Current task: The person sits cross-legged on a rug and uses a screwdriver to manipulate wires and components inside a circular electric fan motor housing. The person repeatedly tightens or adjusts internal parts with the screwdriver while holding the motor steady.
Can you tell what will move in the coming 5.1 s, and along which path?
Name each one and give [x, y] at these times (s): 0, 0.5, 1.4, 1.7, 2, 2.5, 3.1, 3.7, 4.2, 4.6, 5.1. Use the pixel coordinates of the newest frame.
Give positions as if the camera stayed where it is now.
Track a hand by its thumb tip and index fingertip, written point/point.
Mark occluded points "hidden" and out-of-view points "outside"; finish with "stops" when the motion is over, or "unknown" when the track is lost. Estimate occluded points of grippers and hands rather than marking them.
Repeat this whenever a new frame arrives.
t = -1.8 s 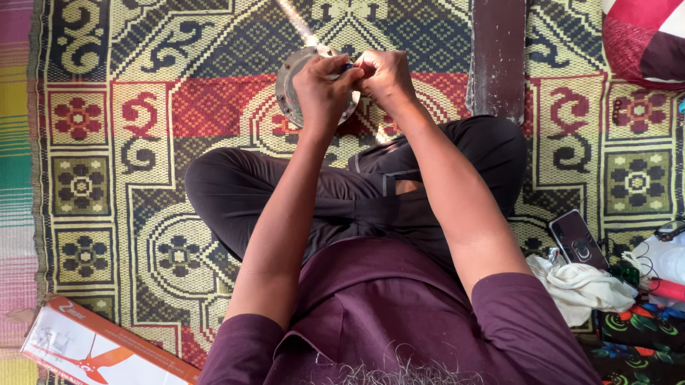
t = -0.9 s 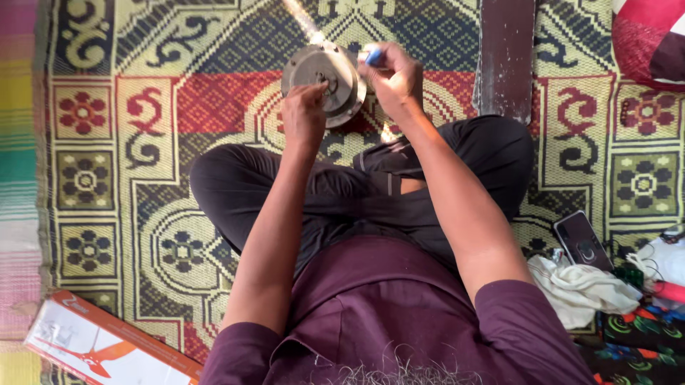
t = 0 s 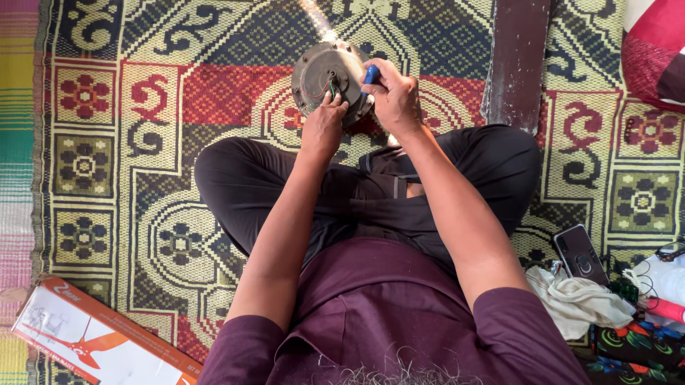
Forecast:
blue-handled screwdriver: [370, 76] [369, 81] [367, 80] [364, 82] [363, 82] [360, 83] [370, 74] [400, 91] [383, 104] [383, 108] [398, 99]
left hand: [334, 116]/[346, 104] [332, 118]/[349, 99] [341, 109]/[346, 87] [354, 67]/[352, 73] [358, 72]/[352, 62] [353, 82]/[348, 80] [364, 85]/[361, 68] [328, 109]/[327, 81] [327, 98]/[295, 105] [340, 103]/[345, 107] [321, 100]/[298, 106]
right hand: [364, 83]/[367, 66] [363, 87]/[365, 71] [356, 89]/[366, 74] [350, 88]/[356, 73] [351, 81]/[359, 77] [351, 89]/[355, 78] [366, 87]/[372, 82] [378, 102]/[394, 110] [364, 99]/[374, 111] [360, 105]/[364, 116] [369, 94]/[387, 97]

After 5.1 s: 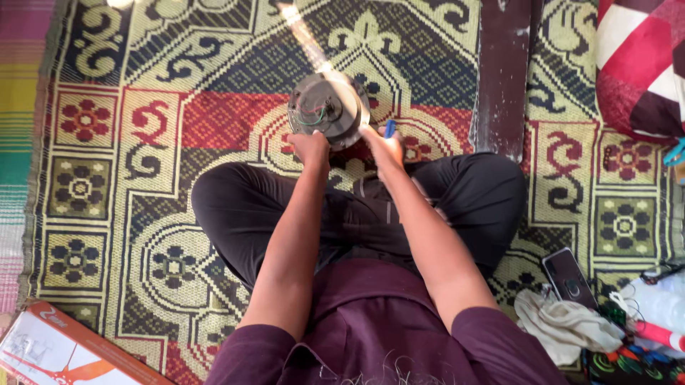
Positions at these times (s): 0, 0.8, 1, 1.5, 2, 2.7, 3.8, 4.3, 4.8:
blue-handled screwdriver: [390, 129] [369, 133] [376, 129] [421, 99] [392, 109] [381, 106] [372, 109] [372, 100] [369, 102]
left hand: [316, 130]/[294, 134] [329, 127]/[292, 121] [345, 138]/[294, 122] [343, 148]/[303, 116] [341, 149]/[304, 112] [342, 149]/[304, 111] [340, 131]/[315, 105] [378, 110]/[390, 97] [365, 107]/[371, 95]
right hand: [362, 125]/[379, 128] [347, 148]/[370, 151] [351, 144]/[369, 130] [408, 101]/[412, 95] [379, 116]/[396, 86] [371, 111]/[381, 89] [360, 114]/[368, 93] [379, 102]/[374, 87] [361, 109]/[362, 97]

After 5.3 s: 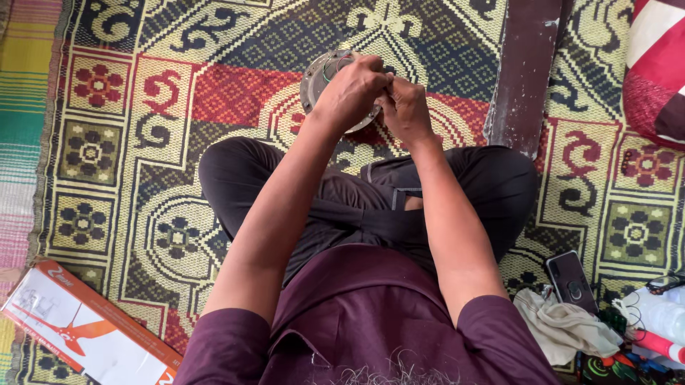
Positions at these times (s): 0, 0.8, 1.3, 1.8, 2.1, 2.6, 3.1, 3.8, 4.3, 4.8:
blue-handled screwdriver: [386, 86] [383, 92] [384, 89] [386, 85] [386, 80] [384, 85] [380, 84] [358, 77] [354, 82] [343, 73]
left hand: [378, 88]/[389, 83] [378, 92]/[389, 81] [382, 98]/[378, 94] [379, 91]/[377, 87] [377, 89]/[390, 76] [387, 95]/[378, 91] [370, 87]/[378, 84] [355, 70]/[343, 73] [346, 78]/[339, 85] [332, 72]/[332, 72]
right hand: [378, 83]/[380, 90] [371, 91]/[378, 96] [374, 91]/[381, 90] [378, 88]/[382, 85] [378, 84]/[379, 85] [376, 85]/[381, 91] [372, 94]/[375, 85] [367, 107]/[377, 108] [363, 106]/[378, 107] [360, 110]/[374, 105]

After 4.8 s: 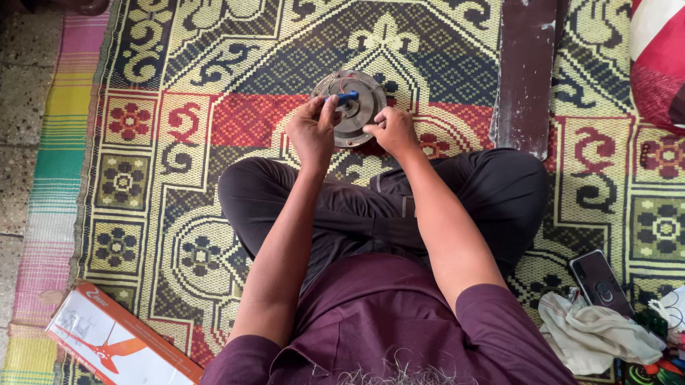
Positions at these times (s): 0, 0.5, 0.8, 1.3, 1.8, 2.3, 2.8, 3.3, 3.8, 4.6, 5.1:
right hand: [367, 130]/[380, 124] [375, 126]/[380, 124] [367, 128]/[378, 127] [367, 126]/[380, 132] [368, 128]/[380, 132] [375, 128]/[376, 126] [378, 120]/[380, 121] [369, 125]/[373, 124] [380, 126]/[373, 126] [376, 124]/[372, 127] [370, 132]/[375, 129]

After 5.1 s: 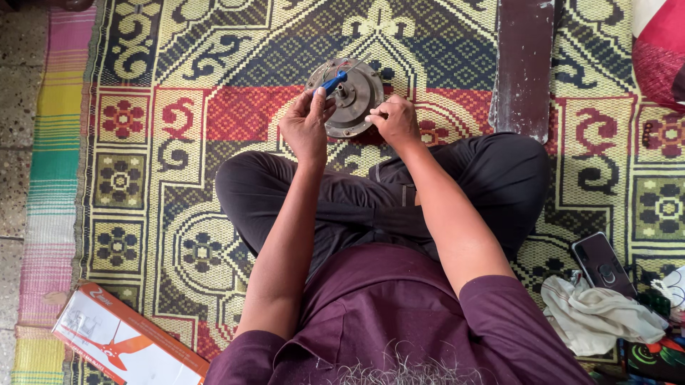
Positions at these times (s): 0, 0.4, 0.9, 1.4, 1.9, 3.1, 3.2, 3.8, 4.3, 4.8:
blue-handled screwdriver: [332, 83] [333, 85] [335, 86] [335, 86] [336, 87] [335, 93] [334, 95] [339, 93] [359, 98] [388, 74]
left hand: [318, 93]/[321, 89] [320, 93]/[321, 89] [322, 94]/[324, 91] [321, 95]/[323, 92] [322, 94]/[324, 91] [322, 101]/[323, 96] [322, 101]/[323, 97] [326, 101]/[327, 98] [351, 103]/[346, 93] [361, 99]/[349, 81]
right hand: [369, 119]/[375, 115] [370, 117]/[371, 114] [370, 117]/[377, 118] [372, 113]/[375, 110] [370, 119]/[372, 113] [429, 118]/[427, 118] [433, 116]/[432, 121] [426, 122]/[431, 125] [401, 110]/[408, 90] [383, 80]/[386, 64]

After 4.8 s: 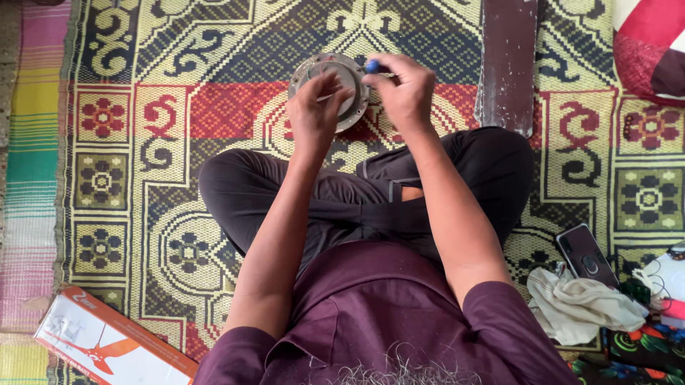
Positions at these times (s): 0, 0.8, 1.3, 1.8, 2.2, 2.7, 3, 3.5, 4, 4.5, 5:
left hand: [345, 93]/[333, 75] [335, 135]/[333, 108] [343, 139]/[337, 106] [345, 141]/[337, 106] [336, 97]/[327, 86] [374, 75]/[375, 64] [374, 71]/[370, 71] [369, 80]/[377, 80] [375, 70]/[362, 67] [366, 77]/[367, 72] [365, 76]/[372, 72]
right hand: [368, 73]/[370, 57] [368, 68]/[391, 64] [365, 70]/[385, 64] [364, 73]/[383, 65] [365, 74]/[382, 64] [372, 65]/[377, 66] [368, 69]/[374, 69] [368, 71]/[378, 78] [370, 73]/[375, 72] [371, 76]/[370, 78] [363, 73]/[378, 82]

